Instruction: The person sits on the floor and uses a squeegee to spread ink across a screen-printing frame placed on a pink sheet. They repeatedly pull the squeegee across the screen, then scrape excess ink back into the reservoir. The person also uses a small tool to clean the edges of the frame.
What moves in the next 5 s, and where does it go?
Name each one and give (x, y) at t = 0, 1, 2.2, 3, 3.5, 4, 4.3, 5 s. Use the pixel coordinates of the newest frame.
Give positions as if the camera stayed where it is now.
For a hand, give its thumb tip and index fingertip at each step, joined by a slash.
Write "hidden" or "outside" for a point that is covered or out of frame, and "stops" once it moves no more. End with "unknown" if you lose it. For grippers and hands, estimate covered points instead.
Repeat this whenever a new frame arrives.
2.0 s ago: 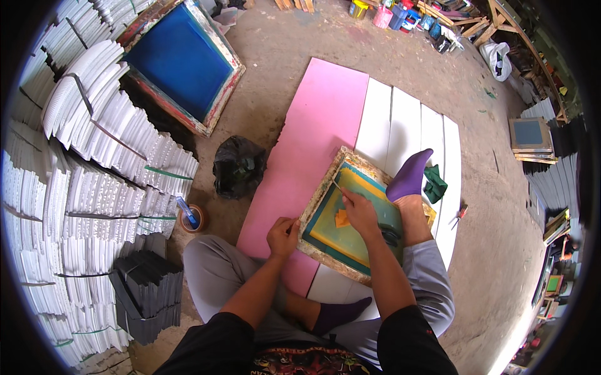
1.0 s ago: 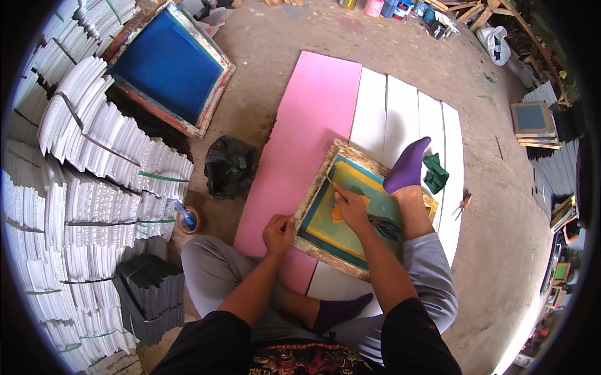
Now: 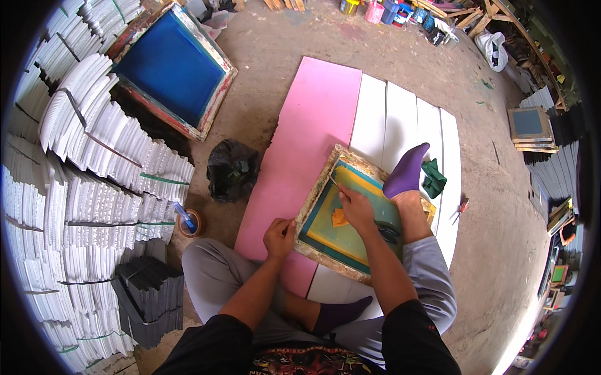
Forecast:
screwdriver with red and dark handle: (340, 190) (337, 186) (341, 188) (341, 185) (339, 186) (341, 189) (345, 182) (343, 177)

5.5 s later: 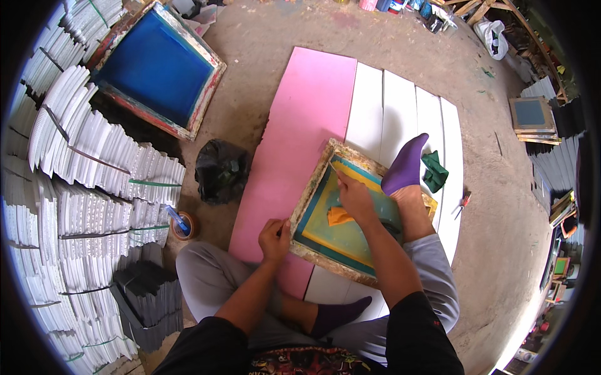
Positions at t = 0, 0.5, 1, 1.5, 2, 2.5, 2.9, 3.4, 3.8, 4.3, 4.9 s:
screwdriver with red and dark handle: (339, 176) (340, 179) (345, 182) (344, 171) (340, 166) (341, 171) (343, 176) (349, 170) (347, 164) (341, 161) (343, 169)
right hand: (338, 183)/(339, 175) (340, 180)/(337, 174) (343, 172)/(337, 168) (346, 174)/(345, 165) (342, 179)/(341, 166) (342, 173)/(342, 164) (341, 170)/(336, 165) (346, 170)/(343, 160) (348, 168)/(348, 159) (342, 171)/(342, 165) (343, 169)/(341, 160)

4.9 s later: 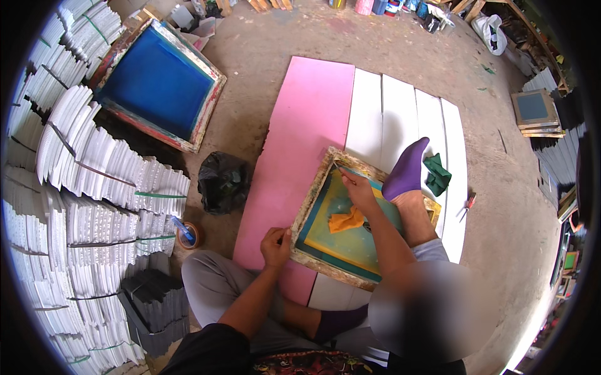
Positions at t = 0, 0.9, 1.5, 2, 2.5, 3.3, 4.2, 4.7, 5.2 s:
screwdriver with red and dark handle: (345, 175) (345, 168) (347, 169) (345, 171) (351, 185) (357, 259) (398, 213) stops
left hand: (289, 231)/(288, 229) (292, 230)/(291, 227) (293, 231)/(293, 227) (290, 230)/(290, 228) (291, 230)/(290, 228) (310, 259)/(301, 229) (307, 221)/(294, 205) (297, 227)/(286, 218) (311, 258)/(294, 245)
right hand: (344, 176)/(342, 167) (349, 172)/(348, 164) (351, 169)/(348, 161) (343, 170)/(344, 159) (347, 183)/(353, 172) (360, 250)/(366, 239) (390, 248)/(407, 241) (413, 243)/(421, 236) (412, 207)/(422, 191)

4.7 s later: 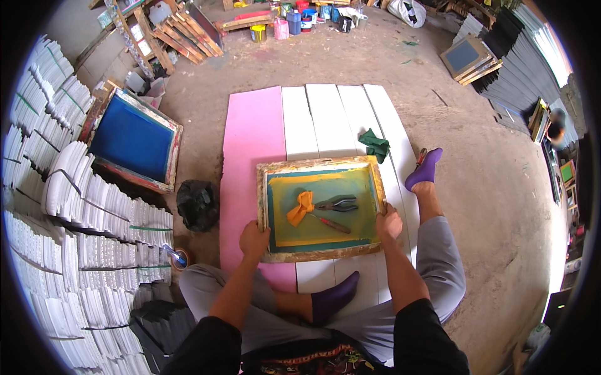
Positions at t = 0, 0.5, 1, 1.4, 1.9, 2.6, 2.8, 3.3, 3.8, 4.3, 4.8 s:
wooden screen-printing frame with yellow-green mesh: (321, 208) (316, 200) (316, 201) (321, 194) (317, 190) (322, 185) stops
black pliers: (338, 203) (338, 203) (338, 203) (338, 203) (338, 203) (338, 203) (322, 177) (362, 233) (360, 259) (365, 254) (366, 249)
left hand: (269, 229)/(258, 225) (289, 252)/(272, 246) (275, 253)/(280, 235) (298, 255)/(295, 238) (328, 260)/(322, 243) (311, 255)/(308, 243) (312, 254)/(308, 242) (318, 245)/(316, 232) stops
right hand: (379, 212)/(385, 204) (367, 183)/(372, 167) (360, 216)/(375, 203) (367, 199)/(375, 185) (361, 176)/(361, 162) (329, 179)/(319, 175) (333, 179)/(329, 175) (356, 229)/(359, 231) (354, 259)/(358, 260) (362, 259)/(366, 258) (365, 257)/(367, 255)

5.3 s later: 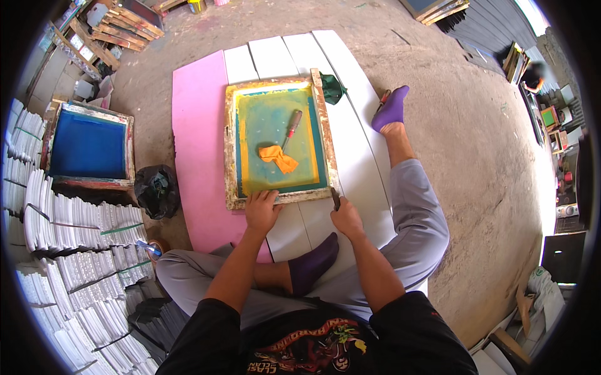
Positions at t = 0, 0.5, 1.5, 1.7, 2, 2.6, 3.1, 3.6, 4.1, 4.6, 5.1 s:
black pliers: (336, 202) (331, 210) (267, 230) (311, 216) (332, 210) (331, 204) (332, 210) (293, 231) (276, 238) (315, 220) (326, 211)
left hand: (282, 206)/(276, 191) (284, 202)/(278, 189) (214, 211)/(213, 214) (228, 205)/(225, 204) (282, 204)/(277, 199) (295, 209)/(292, 200) (294, 205)/(292, 197) (284, 207)/(282, 204) (227, 208)/(227, 211) (224, 211)/(223, 217) (297, 203)/(294, 190)
right hand: (337, 210)/(339, 206) (324, 213)/(325, 210) (266, 228)/(266, 222) (309, 217)/(313, 214) (330, 211)/(336, 209) (333, 211)/(336, 206) (328, 213)/(329, 210) (292, 231)/(292, 225) (275, 228)/(274, 223) (310, 218)/(314, 217) (323, 213)/(331, 210)

